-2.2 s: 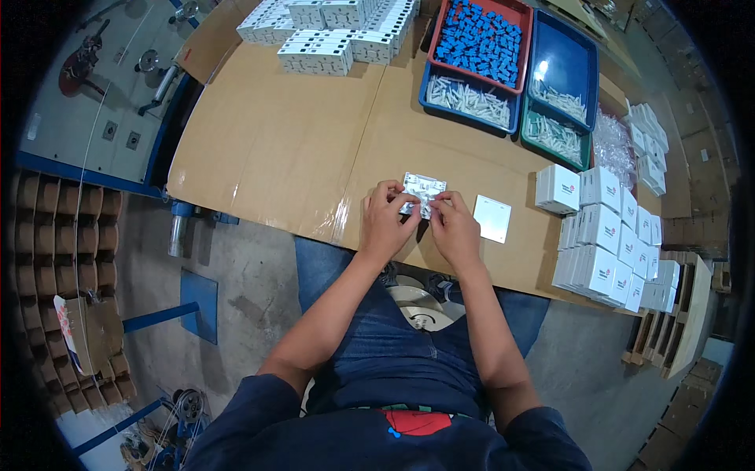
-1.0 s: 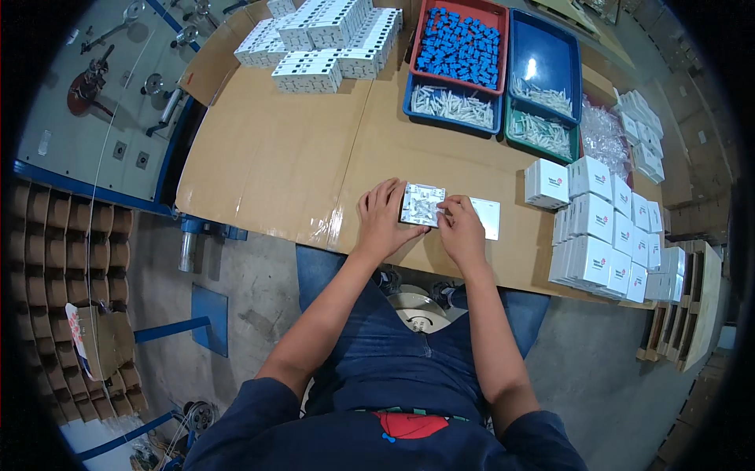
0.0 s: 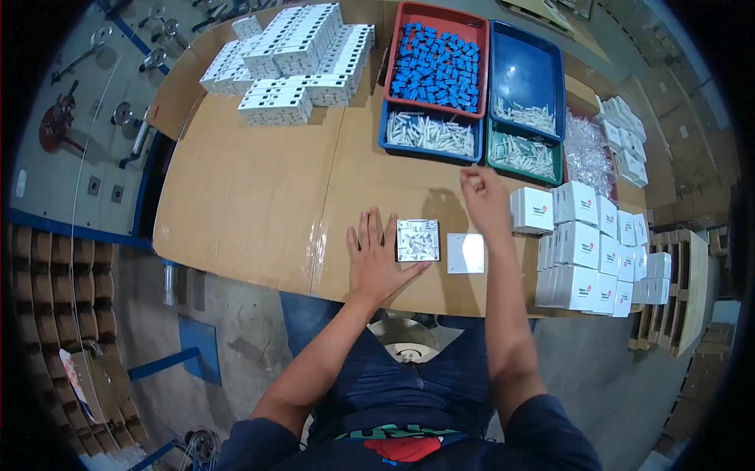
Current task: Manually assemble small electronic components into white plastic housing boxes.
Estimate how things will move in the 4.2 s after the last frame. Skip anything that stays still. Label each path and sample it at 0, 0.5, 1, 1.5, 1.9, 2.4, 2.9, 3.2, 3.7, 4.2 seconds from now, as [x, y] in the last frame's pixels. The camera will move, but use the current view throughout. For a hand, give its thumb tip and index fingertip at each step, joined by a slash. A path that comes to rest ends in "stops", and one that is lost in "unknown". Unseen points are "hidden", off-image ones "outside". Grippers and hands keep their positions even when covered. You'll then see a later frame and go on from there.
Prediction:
small blue connector: hidden [474, 70] [458, 74] [445, 235] [422, 228] [414, 227] stops
right hand: [464, 180]/[465, 172] [469, 75]/[471, 64] [452, 83]/[453, 69] [440, 244]/[443, 225] [420, 240]/[423, 220] [414, 237]/[415, 219] [416, 236]/[415, 219] [415, 235]/[414, 220] [417, 247]/[415, 222] [430, 249]/[432, 221]

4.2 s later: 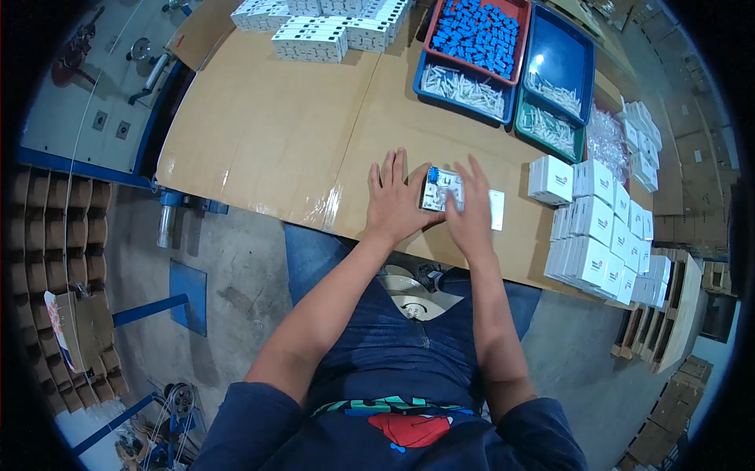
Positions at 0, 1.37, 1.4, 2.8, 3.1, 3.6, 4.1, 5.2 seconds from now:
white plastic housing base: [442, 191] [430, 212] [430, 213] [434, 235] stops
white square housing lid: [493, 210] [499, 223] [498, 224] [455, 243] stops
small blue connector: [433, 175] [417, 191] [417, 192] [433, 213] [434, 212] [434, 211] [434, 210] hidden
left hand: [442, 211]/[428, 163] [431, 220]/[426, 191] [429, 220]/[426, 191] [421, 211]/[454, 217] stops
right hand: [450, 199]/[456, 171] [526, 212]/[497, 192] [526, 212]/[498, 192] [434, 265]/[442, 217] stops

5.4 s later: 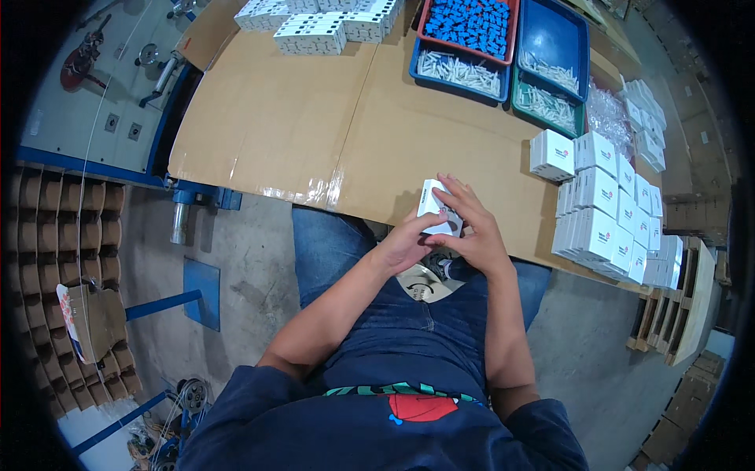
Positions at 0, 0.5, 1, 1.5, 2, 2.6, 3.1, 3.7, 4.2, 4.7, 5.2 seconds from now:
white plastic housing base: [431, 206] [442, 203] [445, 202] [453, 214] [453, 215] [450, 211] [452, 209] [454, 213] [460, 210] stops
white square housing lid: [446, 208] [445, 206] [445, 212] [453, 223] [451, 224] [448, 221] [451, 219] stops
left hand: [437, 208]/[450, 201] [441, 213]/[444, 201] [442, 225]/[445, 205] [447, 230]/[455, 204] [446, 230]/[451, 206] [447, 227]/[446, 197] [447, 225]/[447, 197] [446, 229]/[450, 203] [445, 222]/[443, 193] [442, 219]/[440, 191] [439, 212]/[436, 192]
right hand: [431, 243]/[435, 190] [447, 226]/[446, 231] [449, 231]/[449, 210] [459, 229]/[458, 200] [459, 235]/[460, 204] [456, 232]/[457, 202] [458, 230]/[460, 203] stops

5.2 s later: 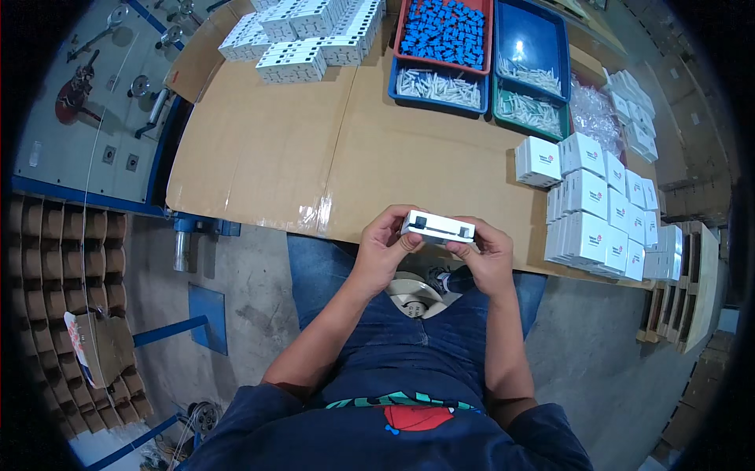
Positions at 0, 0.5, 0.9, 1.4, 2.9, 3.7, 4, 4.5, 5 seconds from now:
white plastic housing base: [440, 226] [441, 233] [440, 234] [425, 232] [409, 234] [421, 215] [408, 210] [354, 132] [305, 86]
white square housing lid: [436, 237] [436, 241] [437, 242] [427, 240] [417, 236] hidden hidden hidden hidden
left hand: [421, 234]/[419, 213] [423, 240]/[420, 218] [422, 242]/[420, 219] [423, 250]/[422, 218] [400, 221]/[425, 224] [405, 216]/[413, 210] [388, 206]/[398, 200] [324, 181]/[312, 170] [338, 184]/[319, 173]
right hand: [444, 246]/[447, 222] [443, 251]/[447, 224] [444, 250]/[447, 224] [447, 239]/[459, 199] [413, 272]/[430, 200] [441, 223]/[441, 209] [433, 223]/[431, 211] [378, 146]/[383, 134] [329, 91]/[332, 82]

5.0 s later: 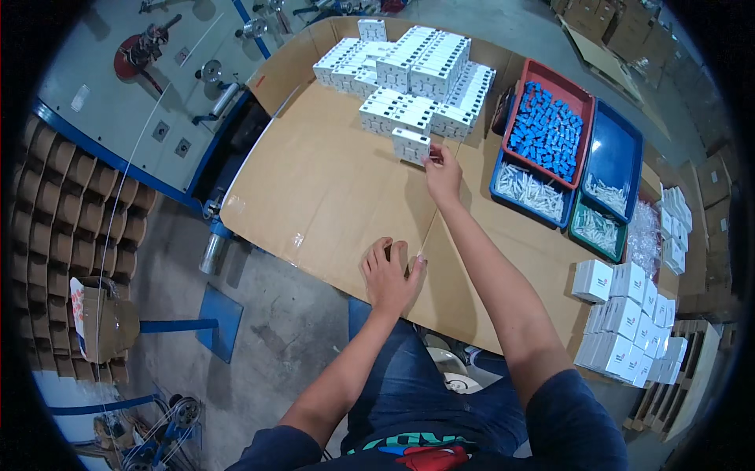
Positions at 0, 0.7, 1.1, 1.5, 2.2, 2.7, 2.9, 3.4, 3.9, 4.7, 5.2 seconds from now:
white housing box with logo lid: [599, 280] [599, 280] [599, 280] [599, 280] [599, 280] [599, 280] [600, 275] [607, 283] [555, 333] [540, 349] [540, 353]
left hand: [420, 260]/[403, 243] [422, 264]/[401, 246] [421, 263]/[402, 245] [418, 262]/[399, 244] [433, 299]/[434, 286] [467, 366]/[474, 356] [465, 363]/[471, 352] [468, 363]/[472, 355] [526, 304]/[542, 319] [533, 331]/[532, 325] [534, 336]/[535, 320]
right hand: [427, 156]/[431, 146] [414, 148]/[427, 144] [413, 148]/[429, 145] [439, 182]/[442, 178] [538, 295]/[538, 291] [580, 285]/[597, 277] [580, 280]/[594, 274] [595, 288]/[607, 281] [548, 347]/[562, 332] [518, 372]/[540, 327] [516, 376]/[540, 329]

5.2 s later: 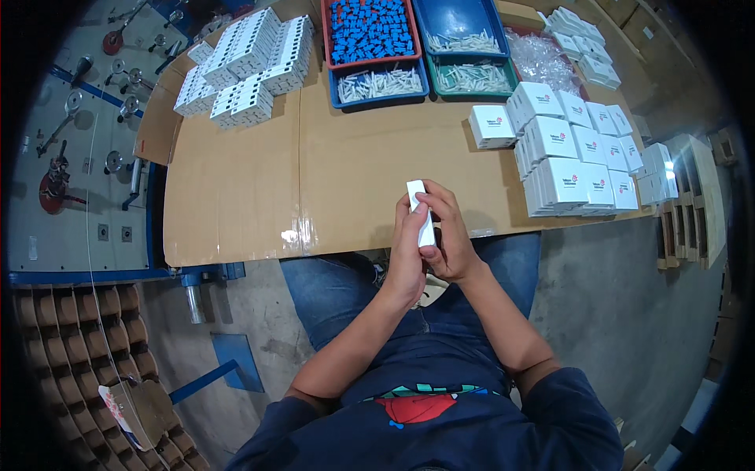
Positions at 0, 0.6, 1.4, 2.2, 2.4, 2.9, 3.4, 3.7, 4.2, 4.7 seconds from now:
white housing box with logo lid: [421, 214] [426, 211] [416, 222] [418, 222] [417, 223] [411, 223] [412, 227] [401, 237] stops
left hand: [415, 203]/[424, 190] [417, 202]/[427, 192] [386, 221]/[395, 177] [412, 222]/[423, 203] [411, 223]/[424, 208] [403, 222]/[422, 218] [399, 220]/[418, 214] [385, 214]/[420, 217] stops
right hand: [416, 252]/[419, 193] [428, 245]/[423, 193] [423, 232]/[412, 189] [418, 256]/[406, 208] [421, 253]/[405, 212] [420, 240]/[403, 214] [426, 236]/[403, 195] [399, 276]/[396, 208] [395, 281]/[395, 215] [401, 273]/[396, 218]

